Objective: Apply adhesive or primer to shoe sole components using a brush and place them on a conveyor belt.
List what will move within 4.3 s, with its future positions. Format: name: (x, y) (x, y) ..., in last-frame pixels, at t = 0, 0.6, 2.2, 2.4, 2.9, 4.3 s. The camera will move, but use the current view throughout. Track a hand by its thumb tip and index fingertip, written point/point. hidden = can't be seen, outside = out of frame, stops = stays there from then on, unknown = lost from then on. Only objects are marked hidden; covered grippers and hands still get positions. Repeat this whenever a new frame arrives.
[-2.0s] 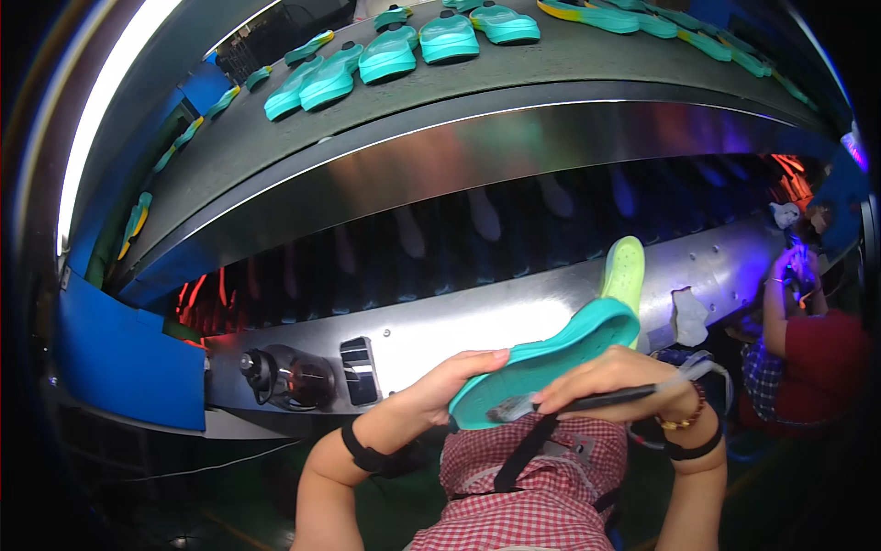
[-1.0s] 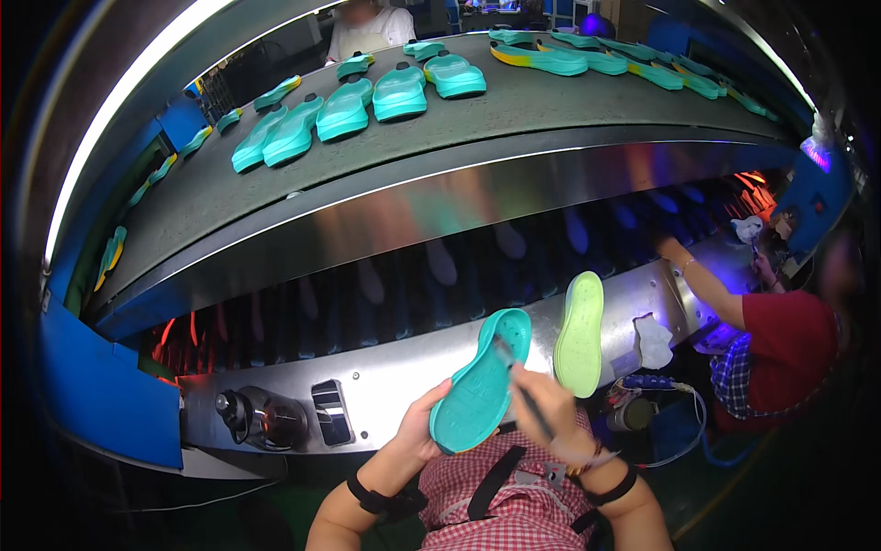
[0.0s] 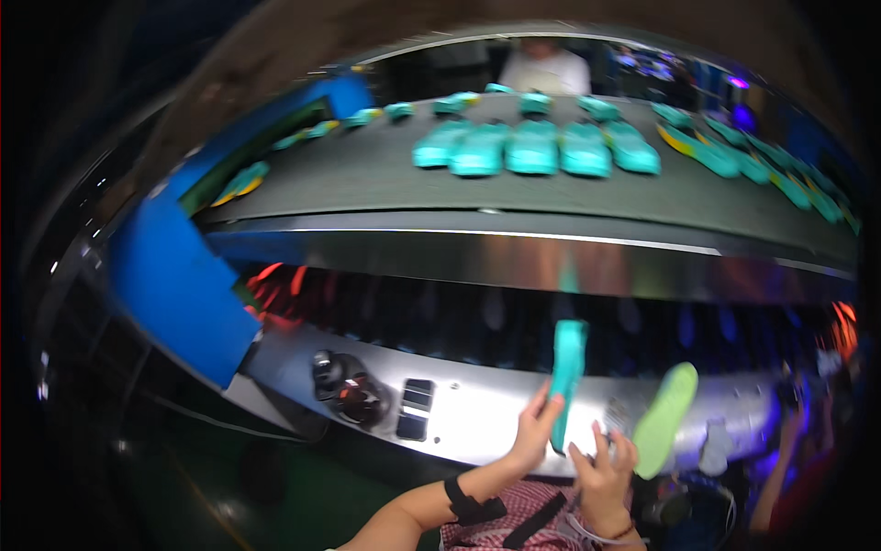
black-handled adhesive brush: (613, 441) (654, 450) (661, 441) (641, 436) (632, 429) (617, 465)
teal and yellow shoe sole: (567, 379) (302, 172) stops
teal and yellow shoe sole: (440, 145) (440, 145) (503, 223) (522, 409) (560, 444) (569, 428)
left hand: (559, 396)/(556, 382) (294, 206)/(326, 194) (428, 291)/(451, 271) (494, 426)/(522, 406) (550, 461)/(578, 447) (530, 392)/(588, 402)
right hand: (582, 466)/(574, 453) (658, 444)/(662, 422) (651, 440)/(664, 409) (617, 454)/(610, 425) (621, 444)/(616, 419) (603, 475)/(598, 458)

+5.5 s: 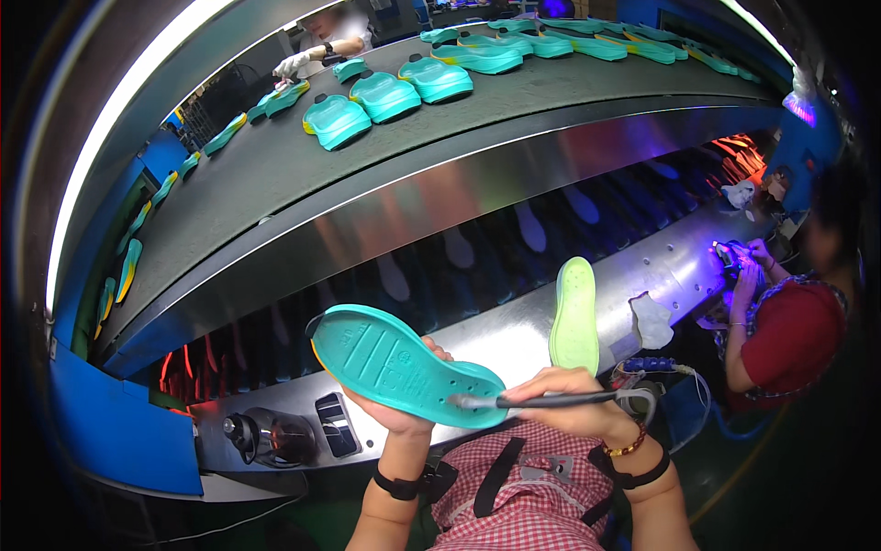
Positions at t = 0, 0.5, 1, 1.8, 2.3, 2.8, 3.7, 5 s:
black-handled adhesive brush: (537, 401) (552, 407) (550, 407) (553, 421) (578, 402) (593, 434) (576, 423) (575, 425)
teal and yellow shoe sole: (403, 368) (405, 366) (414, 363) (535, 368) (516, 390) (481, 377) (467, 369) (487, 306)
left hand: (335, 380)/(399, 335) (334, 373)/(403, 330) (341, 362)/(412, 323) (478, 375)/(506, 375) (458, 382)/(490, 391) (411, 357)/(451, 353) (397, 358)/(461, 321) (434, 337)/(490, 315)
right hand: (520, 428)/(507, 405) (528, 431)/(513, 412) (531, 428)/(517, 415) (546, 435)/(526, 425) (571, 427)/(551, 421) (576, 446)/(565, 430) (546, 437)/(535, 421) (562, 444)/(545, 429)

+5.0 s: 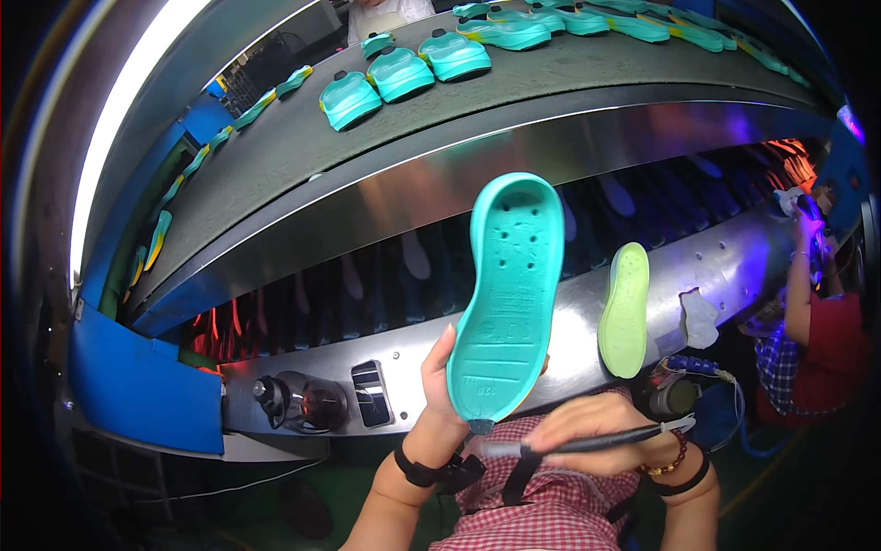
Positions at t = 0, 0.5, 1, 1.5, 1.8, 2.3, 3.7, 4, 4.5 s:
black-handled adhesive brush: (575, 444) (587, 430) (612, 394) (606, 343) (609, 327) (629, 352) (594, 339) (636, 339) (650, 368)
teal and yellow shoe sole: (507, 299) (559, 384) (543, 371) (546, 349) (543, 352) (524, 322) (490, 301) (501, 336) (151, 212)
left hand: (446, 327)/(510, 308) (530, 369)/(554, 367) (510, 368)/(531, 356) (507, 353)/(540, 347) (505, 353)/(534, 346) (484, 330)/(519, 319) (492, 334)/(473, 311) (479, 361)/(489, 330) (162, 297)/(178, 255)
right hand: (557, 460)/(543, 442) (589, 440)/(565, 435) (615, 405)/(595, 396) (600, 348)/(592, 336) (590, 330)/(590, 316) (635, 352)/(620, 350) (574, 389)/(551, 368) (625, 371)/(615, 343) (654, 352)/(647, 314)

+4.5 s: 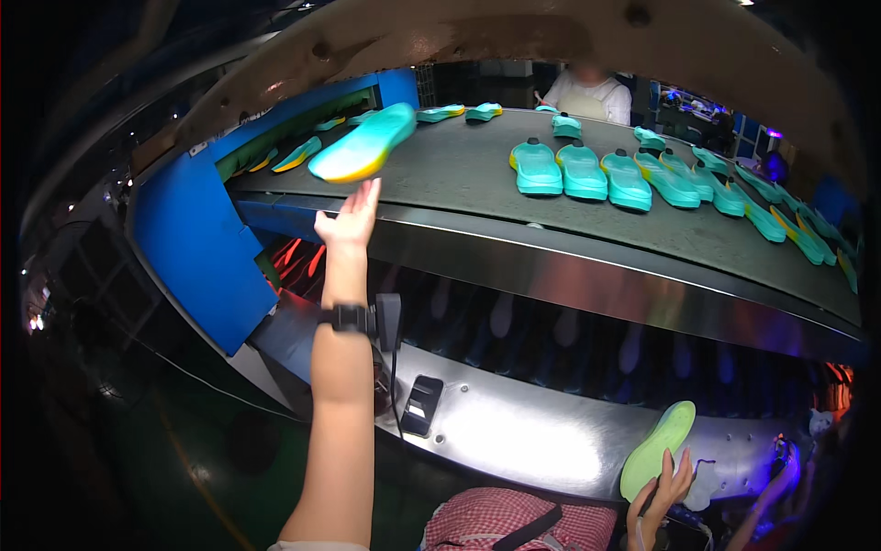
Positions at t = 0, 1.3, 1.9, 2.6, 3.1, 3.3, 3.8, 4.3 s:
black-handled adhesive brush: (650, 499) (608, 481) (661, 469) (631, 465) (639, 440) (607, 486) (626, 480) (634, 474)
teal and yellow shoe sole: (535, 168) (547, 445) (551, 443) (568, 462) (573, 462) (559, 439) (568, 458) (566, 429)
left hand: (319, 212)/(354, 192) (539, 456)/(569, 452) (544, 431)/(575, 443) (565, 421)/(611, 439) (572, 422)/(621, 441) (553, 407)/(599, 420) (571, 413)/(622, 427) (560, 396)/(614, 410)
right hand: (659, 488)/(672, 459) (578, 491)/(571, 465) (641, 482)/(653, 463) (626, 470)/(629, 457) (627, 440)/(628, 429) (594, 483)/(597, 468) (606, 483)/(606, 466) (619, 482)/(620, 466)

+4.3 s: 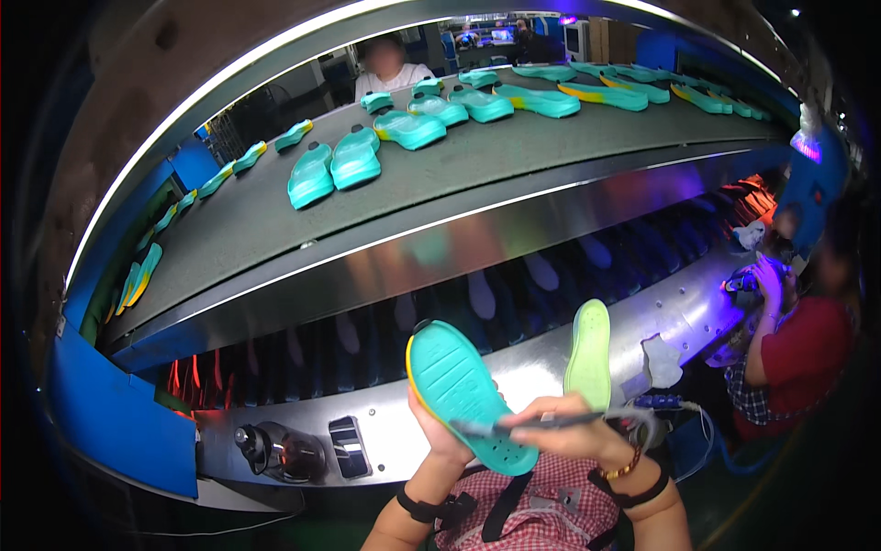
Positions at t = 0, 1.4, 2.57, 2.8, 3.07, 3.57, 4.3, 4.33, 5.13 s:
black-handled adhesive brush: (530, 423) (556, 430) (586, 448) (615, 456) (625, 441) (600, 386) (592, 403) (592, 406) (592, 397)
teal and yellow shoe sole: (469, 397) (437, 393) (554, 362) (580, 395) (573, 405) (503, 373) (506, 401) (505, 402) (524, 403)
left hand: (411, 385)/(475, 368) (370, 401)/(438, 366) (492, 398)/(532, 387) (524, 406)/(554, 410) (533, 403)/(550, 413) (449, 374)/(483, 381) (440, 422)/(471, 411) (441, 424)/(472, 412) (467, 380)/(535, 365)
right hand: (518, 439)/(508, 424) (545, 449)/(532, 431) (576, 464)/(564, 449) (599, 474)/(582, 464) (613, 463)/(597, 456) (580, 400)/(563, 391) (592, 418)/(578, 405) (590, 424)/(576, 412) (582, 407)/(574, 396)

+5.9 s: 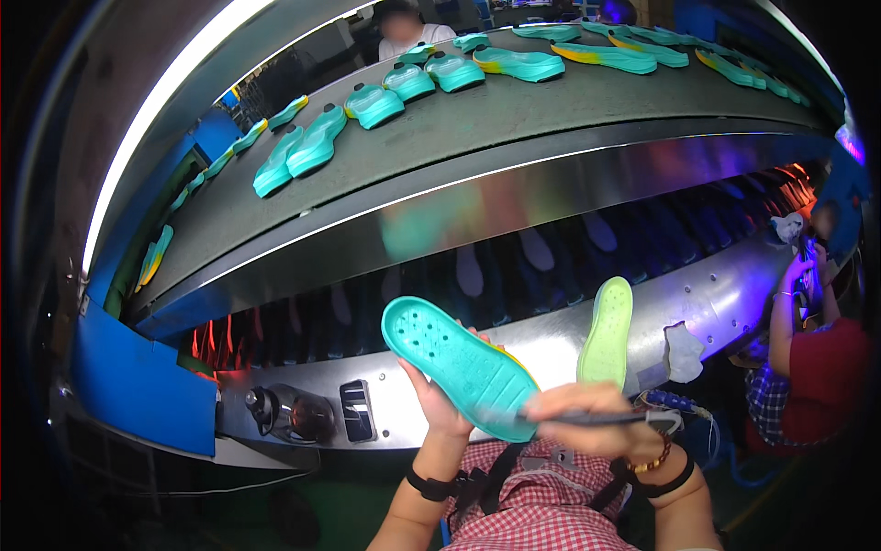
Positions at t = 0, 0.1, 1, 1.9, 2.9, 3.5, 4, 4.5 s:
black-handled adhesive brush: (564, 417) (556, 424) (555, 405) (588, 447) (576, 405) (542, 357) (553, 381) (613, 342)
teal and yellow shoe sole: (461, 368) (455, 362) (477, 322) (544, 381) (547, 367) (511, 348) (472, 351) (217, 263)
left hand: (393, 359)/(459, 325) (387, 356)/(454, 321) (430, 363)/(486, 332) (509, 377)/(535, 365) (502, 370)/(531, 357) (471, 357)/(505, 353) (435, 368)/(463, 358) (192, 310)/(219, 268)
right hand: (540, 438)/(528, 421) (549, 431)/(536, 416) (538, 428)/(529, 410) (575, 454)/(551, 452) (570, 422)/(554, 407) (536, 359)/(532, 347) (560, 389)/(549, 382) (619, 341)/(608, 333)

